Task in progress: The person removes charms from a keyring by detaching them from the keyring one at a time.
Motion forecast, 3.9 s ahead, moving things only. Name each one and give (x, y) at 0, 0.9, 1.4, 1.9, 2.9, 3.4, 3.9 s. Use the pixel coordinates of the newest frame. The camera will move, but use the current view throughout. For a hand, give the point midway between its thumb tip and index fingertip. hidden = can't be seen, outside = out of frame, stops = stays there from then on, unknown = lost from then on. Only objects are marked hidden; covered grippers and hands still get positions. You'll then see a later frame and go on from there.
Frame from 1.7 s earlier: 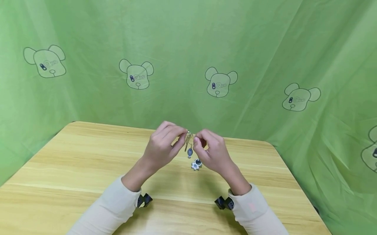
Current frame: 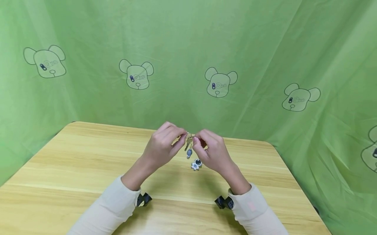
silver key on small ring: (188, 142) (183, 139) (181, 140) (181, 150) (174, 163) stops
right hand: (205, 141) (206, 141) (204, 139) (201, 147) (202, 154) (205, 154) (209, 150)

